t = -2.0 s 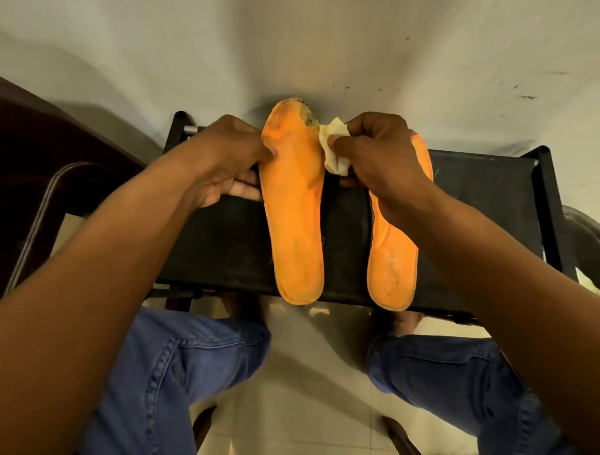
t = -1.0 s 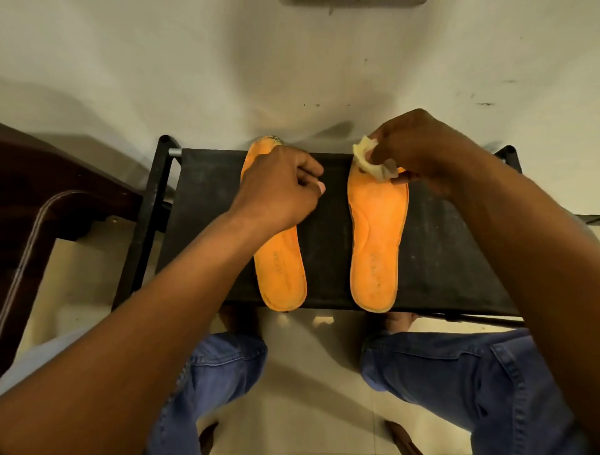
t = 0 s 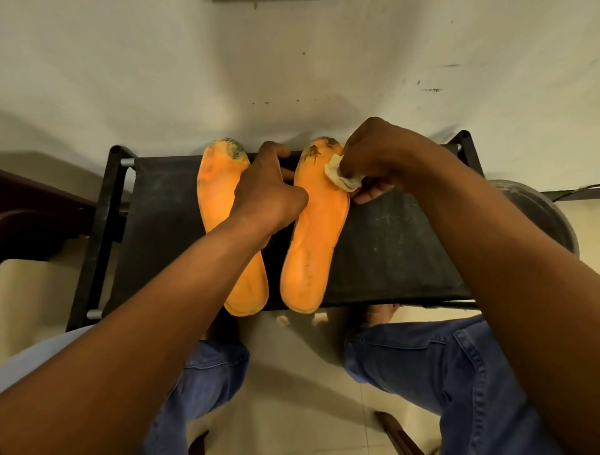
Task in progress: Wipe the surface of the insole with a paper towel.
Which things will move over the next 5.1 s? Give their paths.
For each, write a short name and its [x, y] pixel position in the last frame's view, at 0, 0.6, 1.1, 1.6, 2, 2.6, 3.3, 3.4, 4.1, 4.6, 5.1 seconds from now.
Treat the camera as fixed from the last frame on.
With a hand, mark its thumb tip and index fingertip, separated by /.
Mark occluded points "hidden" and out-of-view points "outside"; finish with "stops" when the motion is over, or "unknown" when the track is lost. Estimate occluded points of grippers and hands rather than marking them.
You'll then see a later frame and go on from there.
orange insole: [316, 225] [290, 234] [286, 239] [285, 240] [284, 232] [285, 242] [286, 232] stops
crumpled paper towel: [340, 174] [313, 174] [295, 204] [292, 192] [297, 173] [277, 199] [293, 183] [289, 196] [298, 208] [314, 205] [323, 196]
left hand: [303, 196]/[288, 151] [297, 226]/[286, 156] [300, 232]/[287, 164] [299, 233]/[287, 163] [298, 231]/[267, 145] [298, 230]/[261, 147] stops
right hand: [346, 179]/[341, 175] [314, 169]/[312, 161] [288, 197]/[297, 189] [288, 185]/[294, 181] [301, 169]/[304, 163] [270, 199]/[277, 190] [297, 182]/[303, 170] [293, 195]/[298, 184] [298, 202]/[307, 188] [309, 199]/[319, 180] [320, 187]/[327, 167]

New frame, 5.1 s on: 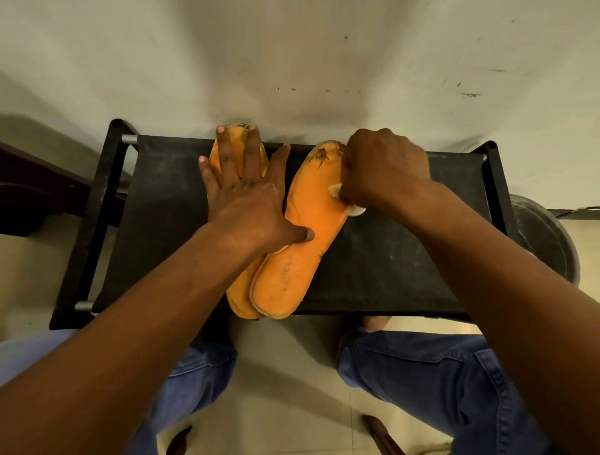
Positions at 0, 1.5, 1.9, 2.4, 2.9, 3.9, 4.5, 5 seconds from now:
crumpled paper towel: [342, 197] [342, 164] [327, 151] [321, 151] [323, 152] [339, 137] [336, 148] [348, 148]
left hand: [311, 233]/[281, 138] [338, 243]/[318, 168] [338, 241]/[317, 185] [332, 233]/[313, 193] [333, 233]/[315, 186] [332, 233]/[315, 180] stops
right hand: [340, 187]/[350, 166] [343, 159]/[350, 147] [327, 148]/[330, 147] [319, 148]/[322, 148] [323, 149]/[327, 148] [339, 132]/[343, 133] [342, 145]/[343, 139] [356, 151]/[354, 143]

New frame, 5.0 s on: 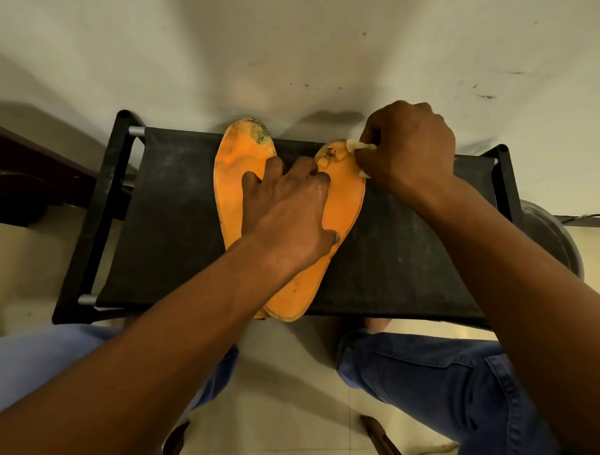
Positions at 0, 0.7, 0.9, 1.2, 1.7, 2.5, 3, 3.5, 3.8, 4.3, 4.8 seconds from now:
crumpled paper towel: [359, 147] [370, 192] [366, 209] [363, 184] [361, 163] [327, 236] [313, 248] [284, 248] [312, 202] [302, 231] [309, 209]
left hand: [341, 232]/[326, 175] [339, 234]/[324, 179] [339, 232]/[323, 179] [339, 232]/[324, 177] [311, 215]/[323, 175] [282, 198]/[323, 172] [280, 182]/[319, 171] [271, 193]/[318, 163] [271, 189]/[318, 177] [284, 252]/[312, 180] [280, 267]/[316, 189]
right hand: [366, 150]/[365, 143] [361, 187]/[370, 172] [356, 208]/[375, 189] [358, 178]/[368, 156] [365, 159]/[369, 144] [320, 232]/[334, 226] [300, 245]/[308, 235] [276, 246]/[282, 237] [305, 193]/[310, 190] [292, 227]/[299, 217] [303, 204]/[308, 195]

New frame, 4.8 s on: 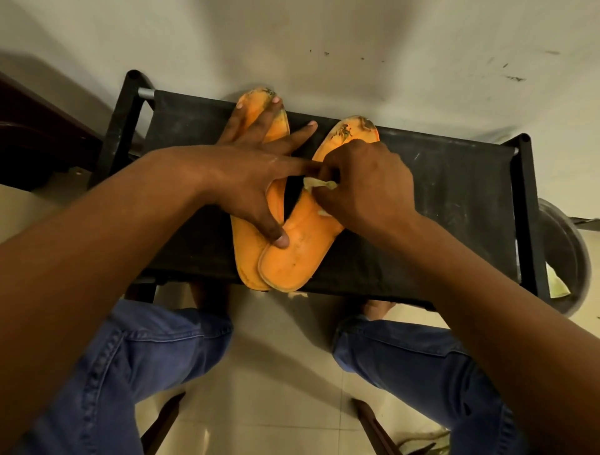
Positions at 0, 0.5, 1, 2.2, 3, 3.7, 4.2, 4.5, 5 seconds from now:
crumpled paper towel: [319, 186] [307, 197] [311, 197] [312, 209] [295, 220] [312, 218] [307, 231] [329, 217] [325, 241]
left hand: [286, 243]/[327, 165] [286, 242]/[324, 158] [284, 243]/[323, 161] [287, 242]/[325, 155] [285, 244]/[325, 152] [285, 244]/[323, 153] [286, 243]/[325, 153] [287, 242]/[325, 157] [284, 226]/[325, 155]
right hand: [313, 180]/[319, 172] [302, 194]/[307, 181] [307, 196]/[312, 182] [308, 203]/[316, 193] [291, 214]/[289, 197] [307, 213]/[311, 201] [301, 220]/[306, 211] [323, 208]/[328, 187] [315, 235]/[315, 215]

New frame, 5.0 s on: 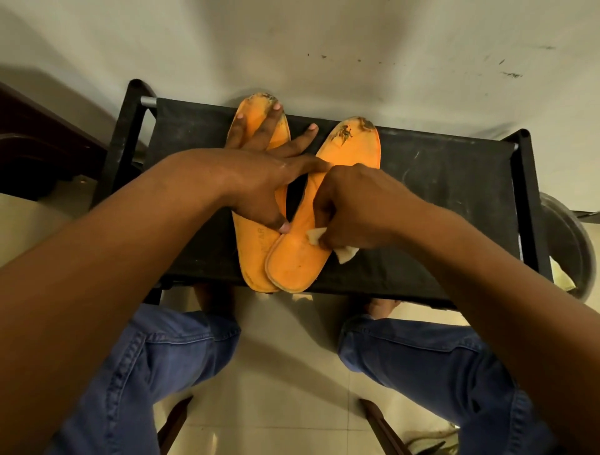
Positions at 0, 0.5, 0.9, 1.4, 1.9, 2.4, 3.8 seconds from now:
crumpled paper towel: [328, 242] [315, 261] [319, 265] [318, 272] [297, 257] [307, 242] [352, 152]
left hand: [288, 228]/[326, 156] [287, 230]/[326, 157] [287, 231]/[326, 157] [289, 231]/[327, 157] [285, 229]/[328, 158] [290, 231]/[326, 156] [307, 108]/[310, 101]
right hand: [318, 236]/[318, 216] [305, 253]/[310, 243] [311, 261]/[314, 248] [309, 268]/[316, 255] [293, 250]/[293, 236] [301, 229]/[303, 209] [335, 155]/[343, 148]

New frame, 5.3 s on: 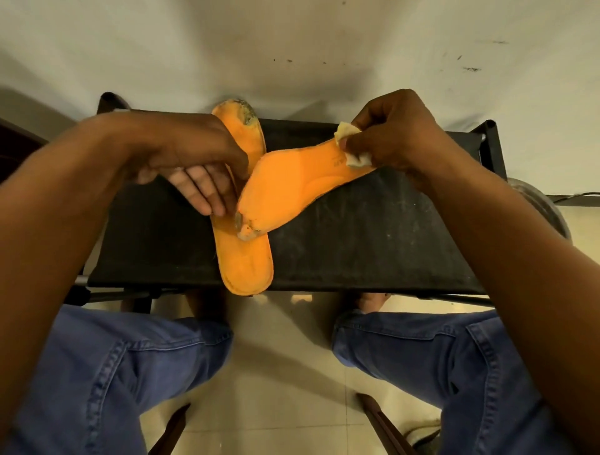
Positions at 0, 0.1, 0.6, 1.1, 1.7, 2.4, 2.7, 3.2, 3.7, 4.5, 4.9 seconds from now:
orange insole: [234, 202] [234, 202] [227, 209] [237, 203] [212, 217] [205, 238] stops
orange insole: [305, 176] [309, 177] [305, 186] [312, 200] [293, 216] [284, 218] [281, 221] [281, 220] [280, 222] [285, 217] [285, 217]
crumpled paper towel: [351, 144] [357, 133] [361, 134] [366, 140] [335, 148] [316, 164] [286, 188] [287, 182] [283, 186] [326, 140] [312, 150]
left hand: [237, 169]/[231, 195] [248, 173]/[249, 192] [276, 176]/[228, 107] [274, 170]/[229, 97] [273, 155]/[261, 108] [278, 202]/[305, 121] [278, 195]/[296, 108] [279, 196]/[293, 108] [278, 195]/[296, 110] stops
right hand: [342, 142]/[346, 136] [347, 131]/[354, 127] [349, 132]/[360, 130] [351, 136]/[358, 130] [322, 149]/[328, 141] [324, 162]/[314, 149] [283, 184]/[286, 171] [283, 178]/[291, 172] [281, 184]/[286, 173] [337, 143]/[333, 132] [321, 151]/[320, 140]

